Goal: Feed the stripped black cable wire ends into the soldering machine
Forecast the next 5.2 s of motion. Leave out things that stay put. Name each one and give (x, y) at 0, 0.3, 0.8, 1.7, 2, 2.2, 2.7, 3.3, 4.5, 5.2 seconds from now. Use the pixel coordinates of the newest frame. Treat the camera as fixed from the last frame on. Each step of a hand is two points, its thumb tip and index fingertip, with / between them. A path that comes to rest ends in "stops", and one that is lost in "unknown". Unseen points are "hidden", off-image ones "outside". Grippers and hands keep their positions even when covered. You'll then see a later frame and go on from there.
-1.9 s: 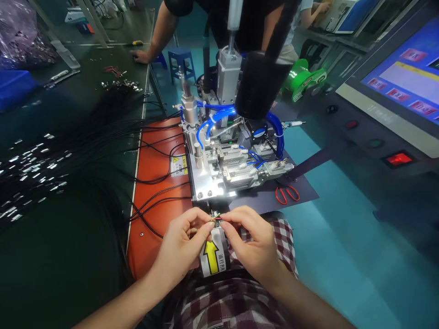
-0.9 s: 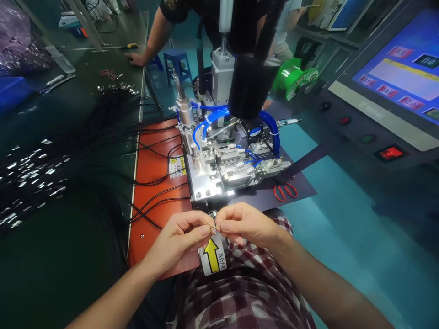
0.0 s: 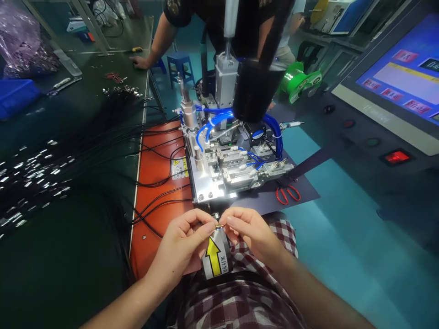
black cable with stripped wire ends: (216, 226) (212, 224) (214, 223) (208, 223) (213, 224) (213, 225) (217, 236) (216, 229) stops
left hand: (217, 221)/(216, 229) (213, 218)/(212, 226) (217, 220)/(213, 224) (210, 216)/(209, 222) (214, 220)/(212, 228) (214, 222)/(214, 228) (221, 234)/(216, 239) (218, 226)/(216, 233) (216, 223)/(214, 232) (216, 224)/(213, 231)
right hand: (224, 220)/(223, 228) (220, 222)/(220, 229) (221, 222)/(224, 230) (216, 229)/(214, 236) (219, 226)/(219, 229) (218, 223)/(220, 226) (220, 230)/(223, 234) (221, 224)/(222, 229) (222, 225)/(222, 227) (223, 228)/(222, 232)

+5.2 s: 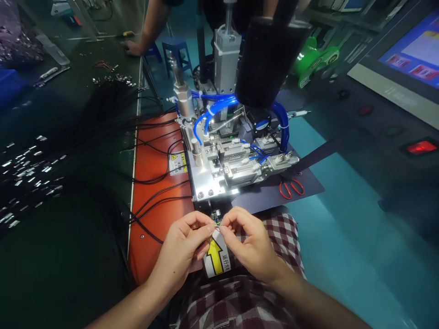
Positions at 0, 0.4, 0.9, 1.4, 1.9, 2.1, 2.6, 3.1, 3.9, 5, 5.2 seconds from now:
black cable with stripped wire ends: (215, 228) (214, 225) (218, 230) (217, 229) (216, 227) (217, 228) (215, 227) (220, 231) (216, 214) stops
left hand: (216, 223)/(214, 231) (216, 222)/(213, 227) (222, 227)/(218, 233) (220, 224)/(217, 230) (218, 222)/(217, 228) (219, 225)/(217, 230) (217, 225)/(216, 233) (221, 232)/(218, 234) (205, 223)/(219, 215) stops
right hand: (224, 228)/(223, 232) (222, 224)/(223, 229) (223, 224)/(225, 231) (224, 227)/(225, 234) (221, 224)/(224, 232) (223, 224)/(226, 232) (221, 226)/(219, 227) (224, 226)/(226, 236) (221, 209)/(224, 216) stops

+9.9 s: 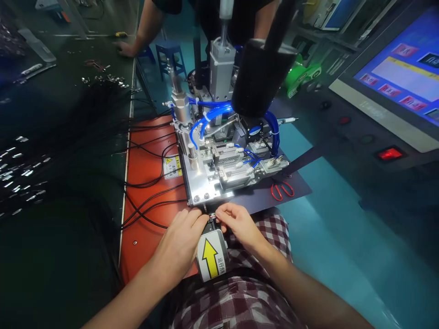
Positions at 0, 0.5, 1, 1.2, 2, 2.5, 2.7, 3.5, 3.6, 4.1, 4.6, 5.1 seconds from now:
black cable with stripped wire ends: (209, 217) (209, 217) (209, 218) (209, 218) (211, 218) (212, 217) (201, 222) (190, 231) hidden hidden hidden hidden
black cable with stripped wire ends: hidden hidden hidden hidden hidden hidden hidden hidden hidden (165, 308) (173, 274) (188, 244)
black cable with stripped wire ends: hidden hidden hidden hidden hidden hidden hidden hidden hidden (182, 315) (180, 276) hidden
left hand: (202, 227)/(211, 222) (199, 225)/(209, 219) (202, 228)/(212, 220) (203, 229)/(211, 220) (204, 231)/(214, 219) (205, 228)/(213, 220) (184, 240)/(198, 225) (176, 240)/(182, 218) (169, 235)/(178, 215) (149, 301)/(168, 286) (160, 270)/(167, 279) (180, 251)/(182, 262)
right hand: (214, 210)/(219, 217) (214, 210)/(218, 219) (215, 209)/(219, 219) (214, 209)/(218, 220) (215, 209)/(219, 219) (215, 210)/(217, 218) (214, 211)/(217, 219) (243, 213)/(240, 218) (244, 215)/(243, 219) (235, 235)/(237, 245) (223, 236)/(222, 249) (226, 226)/(219, 230)

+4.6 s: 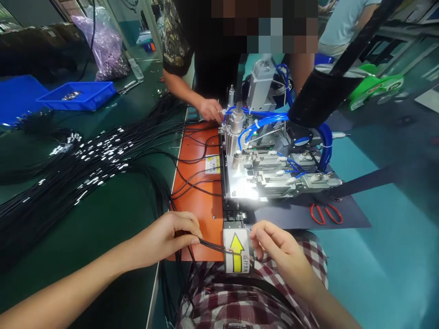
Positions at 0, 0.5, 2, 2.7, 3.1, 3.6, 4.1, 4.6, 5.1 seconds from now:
black cable with stripped wire ends: (209, 244) (223, 226) (244, 223) (247, 223) (247, 227) (248, 231) (247, 233) (247, 231) (246, 230)
black cable with stripped wire ends: (213, 249) hidden (227, 288) stops
left hand: (201, 237)/(204, 246) (217, 229)/(215, 239) (251, 224)/(246, 229) (253, 224)/(250, 223) (251, 228)/(248, 230) (250, 232)/(249, 236) (250, 234)/(248, 239) (250, 230)/(250, 237) (249, 230)/(249, 235)
right hand: (256, 229)/(252, 241) (260, 221)/(251, 223) (252, 217)/(252, 223) (250, 227)/(251, 235) (252, 216)/(250, 221) (255, 219)/(250, 226) (250, 221)/(253, 231) (258, 211)/(254, 221) (254, 233)/(252, 230)

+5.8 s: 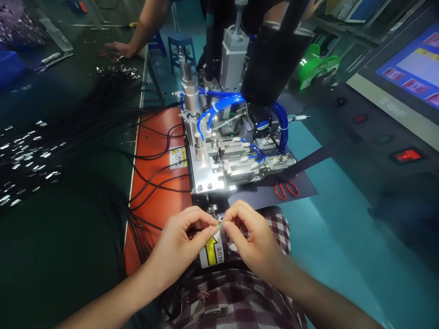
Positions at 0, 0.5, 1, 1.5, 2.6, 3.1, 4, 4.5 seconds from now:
left hand: (219, 228)/(220, 231) (217, 228)/(218, 231) (220, 231)/(217, 234) (217, 223)/(212, 227) (218, 220)/(214, 223) (218, 221)/(216, 223) (220, 224)/(214, 229) (218, 221)/(213, 230)
right hand: (227, 224)/(227, 232) (219, 223)/(229, 230) (222, 222)/(224, 231) (216, 227)/(218, 234) (223, 222)/(218, 217) (223, 224)/(219, 225) (218, 220)/(218, 224) (218, 220)/(220, 227)

